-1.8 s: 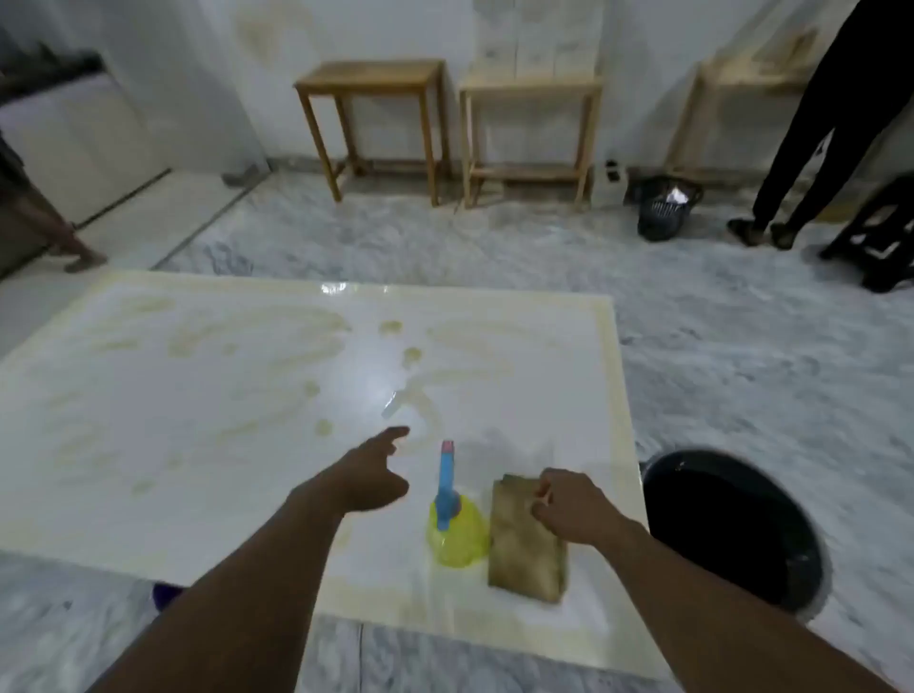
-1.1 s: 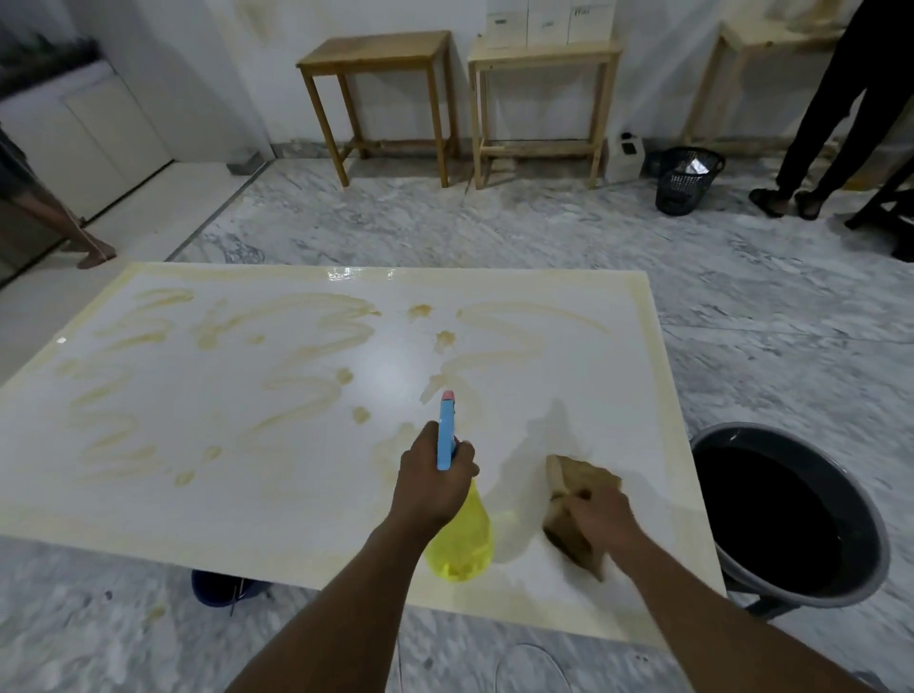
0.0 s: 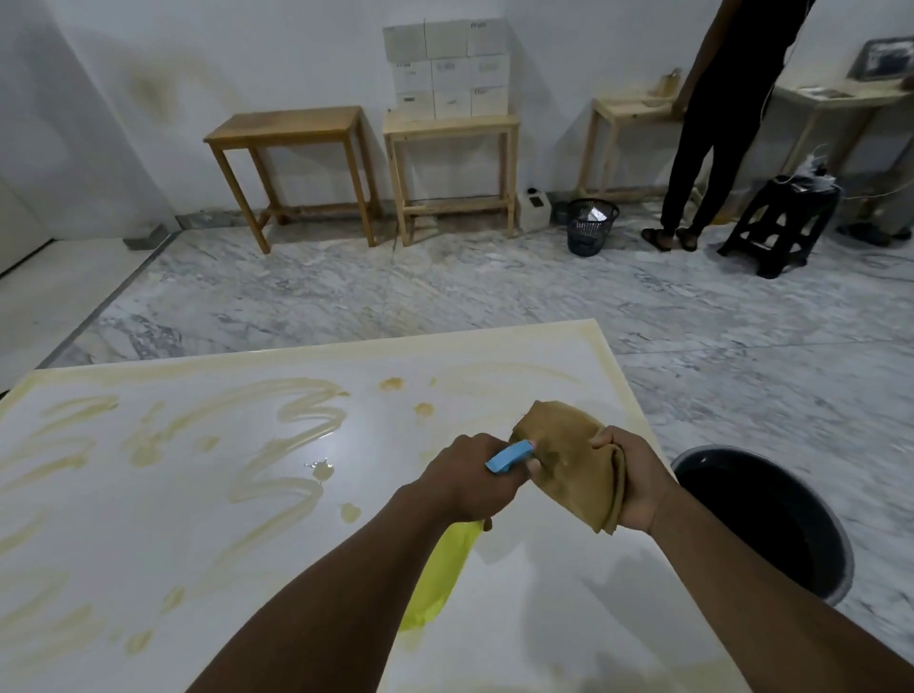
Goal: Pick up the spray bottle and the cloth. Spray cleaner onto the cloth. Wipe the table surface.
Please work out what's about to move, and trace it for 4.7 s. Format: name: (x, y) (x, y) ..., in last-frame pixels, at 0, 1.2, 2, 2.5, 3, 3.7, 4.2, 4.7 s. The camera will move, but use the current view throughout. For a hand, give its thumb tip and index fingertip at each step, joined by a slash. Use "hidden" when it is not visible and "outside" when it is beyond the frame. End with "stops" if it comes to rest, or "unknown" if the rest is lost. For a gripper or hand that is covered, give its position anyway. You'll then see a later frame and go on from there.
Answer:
yellow spray bottle with blue trigger: (450, 550) (361, 581) (355, 467) (312, 518) outside (284, 493) (229, 583) outside
folded tan cloth: (573, 463) (457, 540) (495, 330) (447, 446) (381, 609) (439, 359) (404, 496) (349, 605)
left hand: (537, 460)/(506, 486) (388, 476)/(395, 463) (372, 401)/(373, 408) (333, 439)/(338, 439) (244, 586)/(255, 586) (305, 427)/(309, 422) (258, 499)/(264, 494) (174, 598)/(182, 598)
right hand: (583, 446)/(551, 442) (454, 587)/(429, 552) (505, 340)/(496, 331) (444, 480)/(428, 461) (395, 595)/(391, 592) (437, 373)/(434, 364) (411, 531)/(387, 506) (373, 576)/(367, 573)

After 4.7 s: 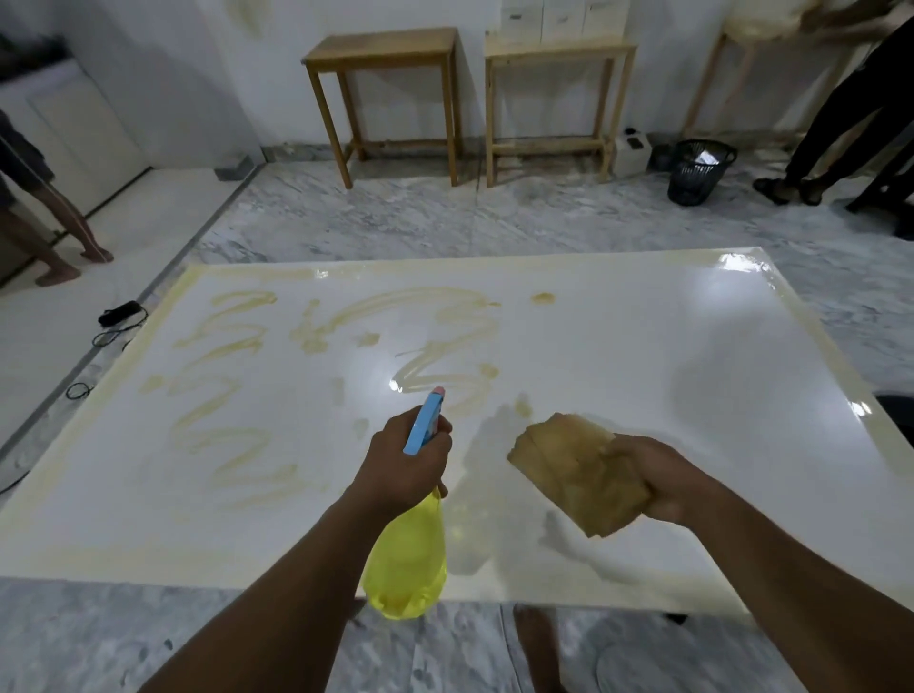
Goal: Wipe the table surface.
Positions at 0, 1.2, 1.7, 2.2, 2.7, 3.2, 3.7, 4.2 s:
yellow spray bottle with blue trigger: (411, 539) (372, 494) (306, 506) (345, 379) (275, 471) (189, 559) (286, 372) (249, 414)
folded tan cloth: (581, 473) (515, 459) (492, 442) (486, 270) (461, 415) (420, 503) (445, 236) (439, 336)
left hand: (439, 438)/(443, 441) (398, 413)/(403, 413) (345, 418)/(351, 423) (377, 328)/(382, 325) (320, 401)/(325, 399) (250, 463)/(258, 467) (322, 318)/(326, 315) (288, 355)/(291, 354)
right hand: (599, 451)/(584, 451) (512, 499)/(484, 467) (499, 428)/(487, 426) (501, 283)/(494, 274) (459, 452)/(439, 428) (432, 471)/(417, 476) (458, 245)/(448, 241) (432, 361)/(423, 353)

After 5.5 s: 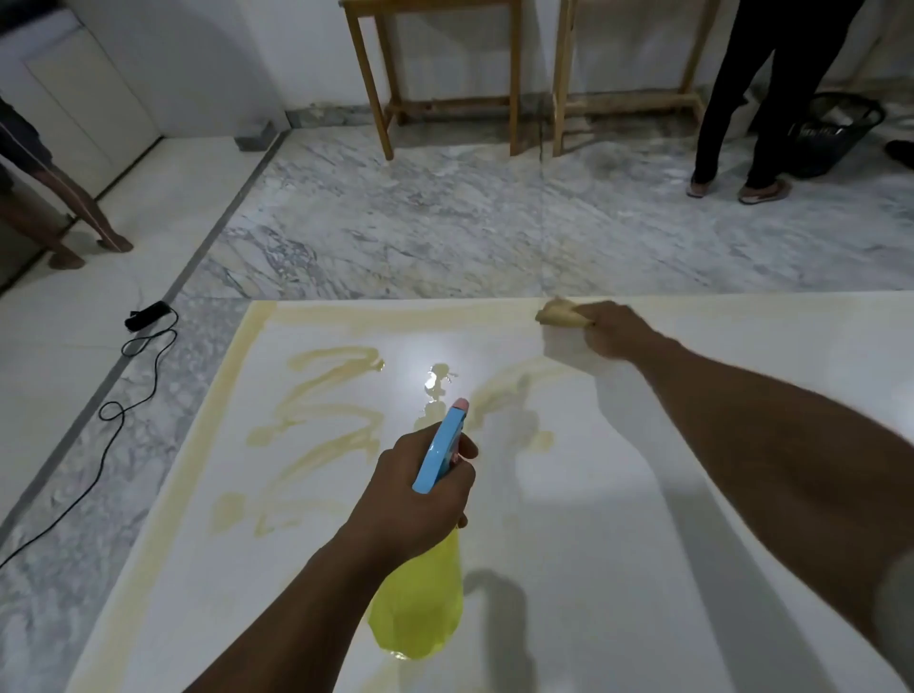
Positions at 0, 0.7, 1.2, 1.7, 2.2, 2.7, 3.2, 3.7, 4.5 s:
yellow spray bottle with blue trigger: (421, 576) outside outside (327, 593) (296, 684) outside outside (276, 608) outside
folded tan cloth: (566, 314) (577, 684) outside (509, 315) (527, 461) outside (510, 505) (498, 361) outside
left hand: (460, 464)/(470, 462) outside outside (382, 475)/(388, 475) (364, 551)/(369, 548) outside (269, 680)/(282, 666) (336, 498)/(341, 493) outside
right hand: (584, 337)/(573, 318) outside outside (536, 332)/(519, 320) (533, 509)/(497, 474) outside (512, 498)/(504, 479) (503, 398)/(479, 375) outside

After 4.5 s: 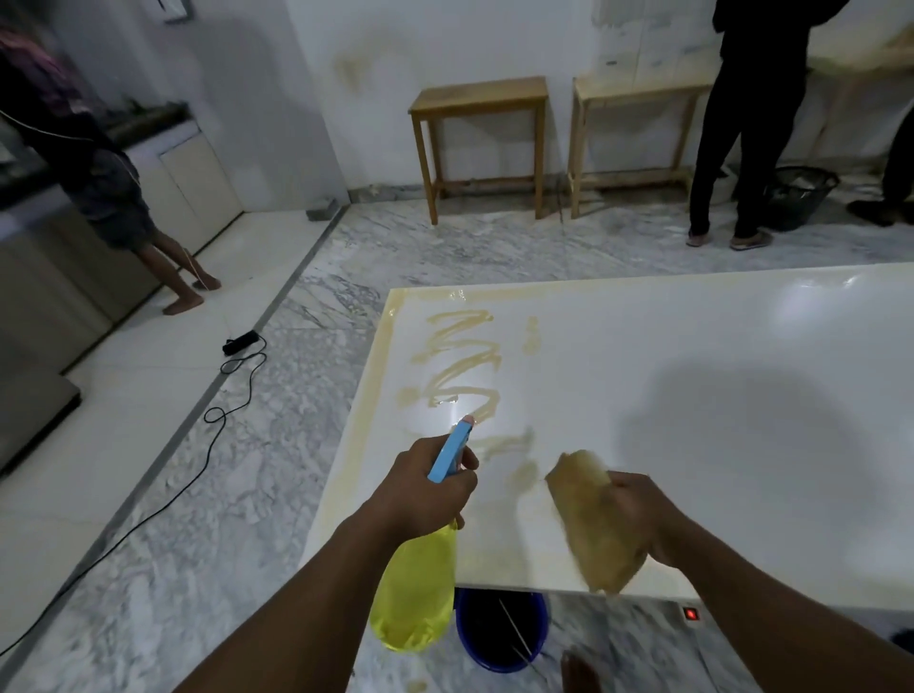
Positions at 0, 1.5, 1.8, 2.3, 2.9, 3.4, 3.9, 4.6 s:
yellow spray bottle with blue trigger: (418, 567) (398, 551) (370, 559) (428, 401) (399, 429) (299, 590) (322, 473) (354, 409)
folded tan cloth: (596, 520) (544, 504) (543, 510) (512, 282) (505, 353) (482, 518) (485, 411) (480, 326)
left hand: (467, 474)/(470, 470) (442, 468)/(442, 471) (420, 471)/(419, 475) (451, 348)/(455, 346) (426, 376)/(430, 375) (356, 497)/(363, 493) (366, 406)/(372, 406) (387, 363)/(392, 361)
right hand: (595, 489)/(592, 500) (543, 544)/(512, 517) (555, 485)/(541, 479) (525, 289)/(512, 286) (515, 377)/(494, 353) (507, 538)/(481, 535) (493, 391)/(486, 395) (476, 345)/(462, 333)

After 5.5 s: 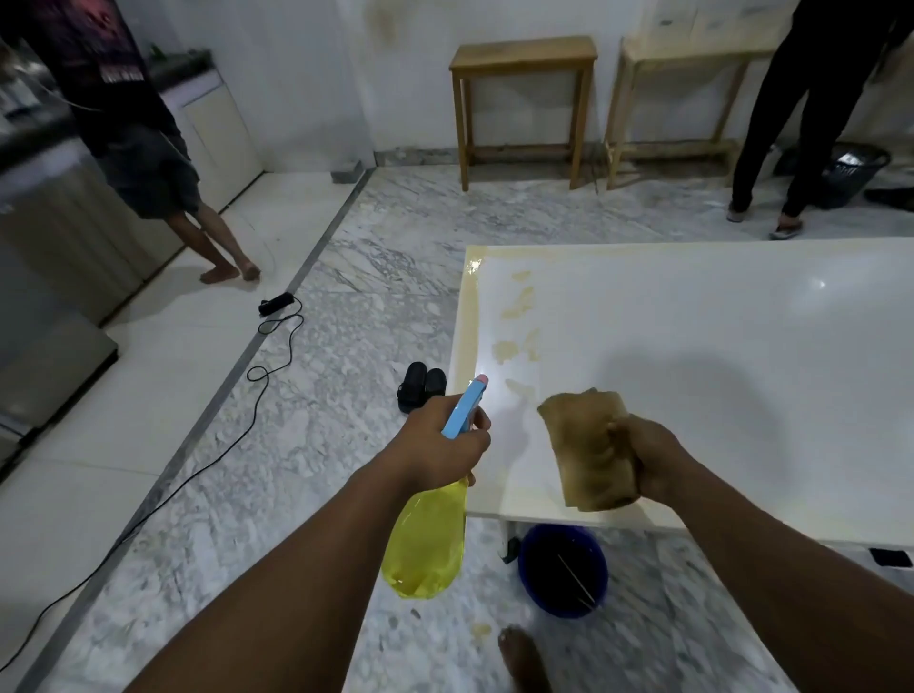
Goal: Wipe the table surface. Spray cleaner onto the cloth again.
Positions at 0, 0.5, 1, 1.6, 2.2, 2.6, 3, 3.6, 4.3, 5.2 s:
yellow spray bottle with blue trigger: (428, 519) (430, 357) (441, 325) (400, 426) (367, 442) (393, 330) (396, 341) (337, 461) (361, 410) (398, 303)
folded tan cloth: (590, 449) (547, 261) (546, 273) (553, 401) (544, 403) (510, 236) (512, 274) (519, 451) (495, 375) (517, 313)
left hand: (476, 436)/(478, 435) (463, 309)/(467, 308) (469, 293)/(473, 290) (440, 367)/(444, 366) (415, 381)/(410, 380) (424, 294)/(425, 289) (424, 304)/(429, 302) (385, 400)/(390, 398) (431, 373)/(415, 377) (451, 274)/(434, 270)
right hand: (610, 427)/(596, 428) (550, 270)/(543, 267) (545, 289)/(525, 279) (548, 428)/(524, 404) (549, 389)/(542, 390) (522, 240)/(512, 241) (510, 291)/(496, 284) (516, 481)/(497, 455) (517, 355)/(496, 358) (526, 301)/(529, 302)

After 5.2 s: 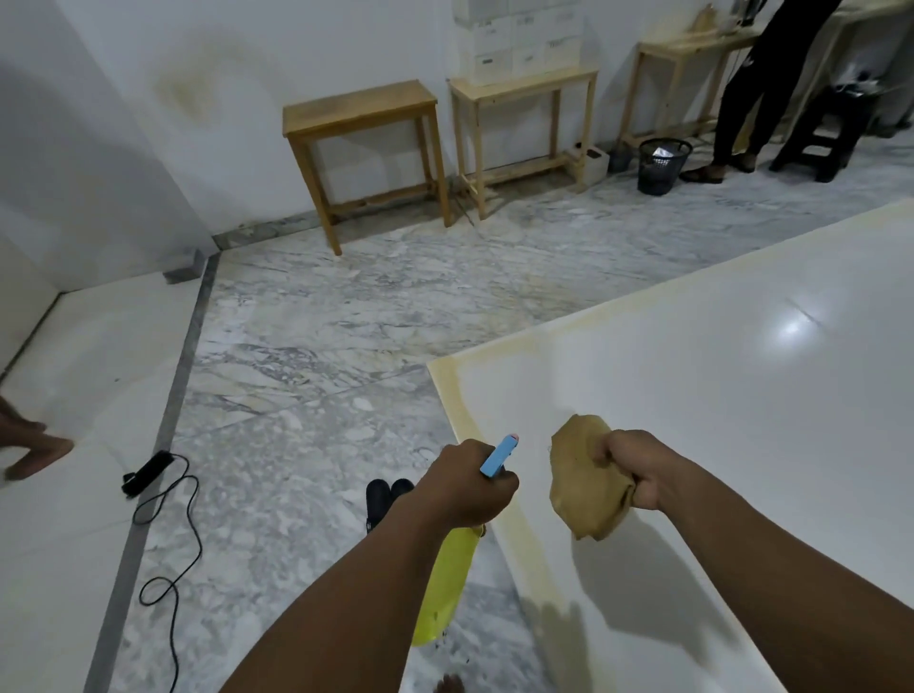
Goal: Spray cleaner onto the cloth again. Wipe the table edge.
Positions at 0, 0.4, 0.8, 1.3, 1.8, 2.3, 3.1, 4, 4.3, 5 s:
yellow spray bottle with blue trigger: (450, 560) (383, 475) (360, 461) (369, 466) (375, 496) (387, 550) outside outside outside (363, 501)
folded tan cloth: (587, 477) (522, 397) (444, 355) (450, 365) (453, 377) (461, 408) (547, 583) outside outside (443, 347)
left hand: (501, 474)/(481, 483) (426, 404)/(406, 413) (402, 398)/(386, 412) (408, 411)/(398, 422) (413, 442)/(398, 451) (426, 485)/(412, 495) (499, 654)/(489, 679) outside outside (401, 432)/(390, 442)
right hand: (599, 462)/(591, 453) (520, 374)/(518, 380) (430, 370)/(441, 363) (432, 366)/(433, 348) (434, 377)/(433, 355) (444, 415)/(440, 390) (521, 603)/(515, 556) outside outside/(646, 674) (439, 353)/(441, 345)

